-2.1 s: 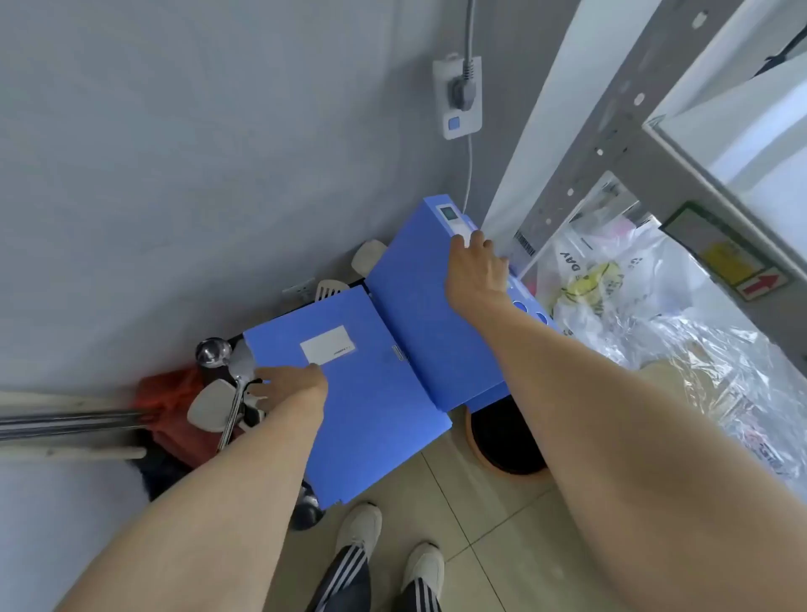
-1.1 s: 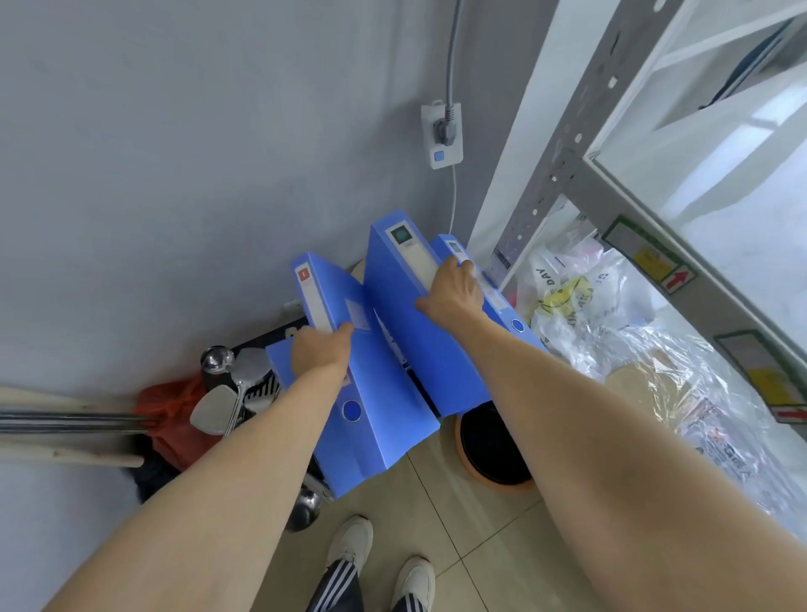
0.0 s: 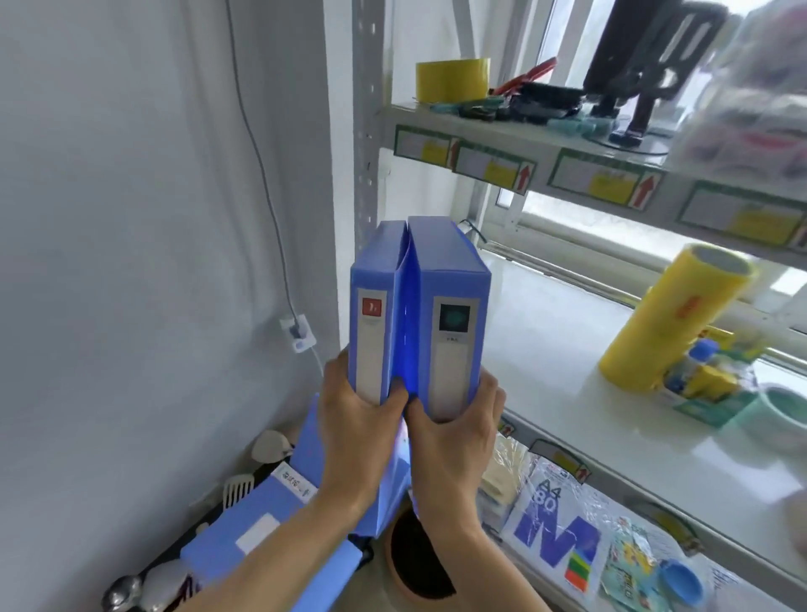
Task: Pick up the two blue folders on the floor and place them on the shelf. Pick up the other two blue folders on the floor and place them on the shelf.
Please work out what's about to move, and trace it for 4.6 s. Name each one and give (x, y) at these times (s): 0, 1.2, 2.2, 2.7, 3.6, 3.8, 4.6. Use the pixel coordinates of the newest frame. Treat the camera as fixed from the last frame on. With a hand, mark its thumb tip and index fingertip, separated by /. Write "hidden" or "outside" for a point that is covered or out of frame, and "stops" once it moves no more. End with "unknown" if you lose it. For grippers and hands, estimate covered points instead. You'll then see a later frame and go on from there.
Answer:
blue folder with red spine logo: (377, 366) (450, 257) (445, 262) stops
blue folder with green spine logo: (448, 360) (493, 270) (479, 282) stops
blue folder with green spine logo: (258, 540) (258, 540) (258, 540) (271, 544) (264, 532) (250, 502) (226, 400)
blue folder with green spine logo: (315, 448) (315, 448) (315, 448) (304, 429) (281, 435) (265, 427) outside
left hand: (397, 379)/(372, 348) (471, 261)/(453, 247) (293, 454)/(285, 467) (241, 558)/(208, 600) (267, 513)/(235, 541) (261, 478)/(227, 502) (266, 381)/(221, 377)
right hand: (404, 388)/(455, 361) (465, 282)/(512, 272) (341, 436)/(347, 426) (360, 434)/(374, 415) (335, 452)/(353, 425) (328, 443)/(349, 414) (319, 406)/(356, 382)

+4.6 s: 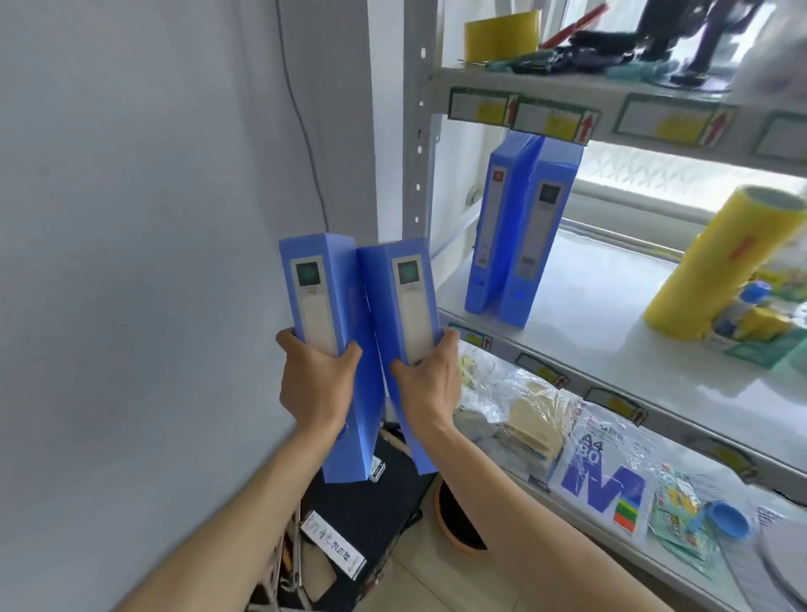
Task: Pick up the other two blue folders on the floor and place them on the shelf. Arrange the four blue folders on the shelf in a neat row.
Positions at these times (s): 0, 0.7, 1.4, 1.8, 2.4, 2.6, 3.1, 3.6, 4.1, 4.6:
blue folder with green spine logo: (537, 236) (537, 236) (537, 236) (537, 236) (537, 236) (537, 236) (537, 236) (537, 236) (521, 259) (520, 259)
blue folder with green spine logo: (333, 353) (604, 335) (604, 251) (582, 253) (570, 260) (567, 260) (570, 260) (574, 263) (563, 262) (563, 263)
blue folder with green spine logo: (406, 347) (789, 357) (699, 251) (653, 250) (637, 259) (633, 258) (627, 256) (626, 262) (613, 258) (613, 260)
left hand: (350, 342)/(308, 340) (660, 396)/(570, 347) (642, 259)/(592, 226) (613, 257)/(576, 225) (586, 309)/(549, 285) (579, 312)/(552, 291) (567, 318)/(557, 294) (508, 287)/(480, 264) (516, 294)/(509, 272) (517, 295)/(507, 269)
right hand: (397, 362)/(428, 338) (627, 412)/(740, 399) (631, 263)/(688, 257) (600, 267)/(653, 258) (578, 314)/(626, 303) (570, 315)/(612, 302) (563, 317)/(620, 302) (564, 330)/(614, 305) (556, 324)/(586, 301) (556, 326)/(586, 303)

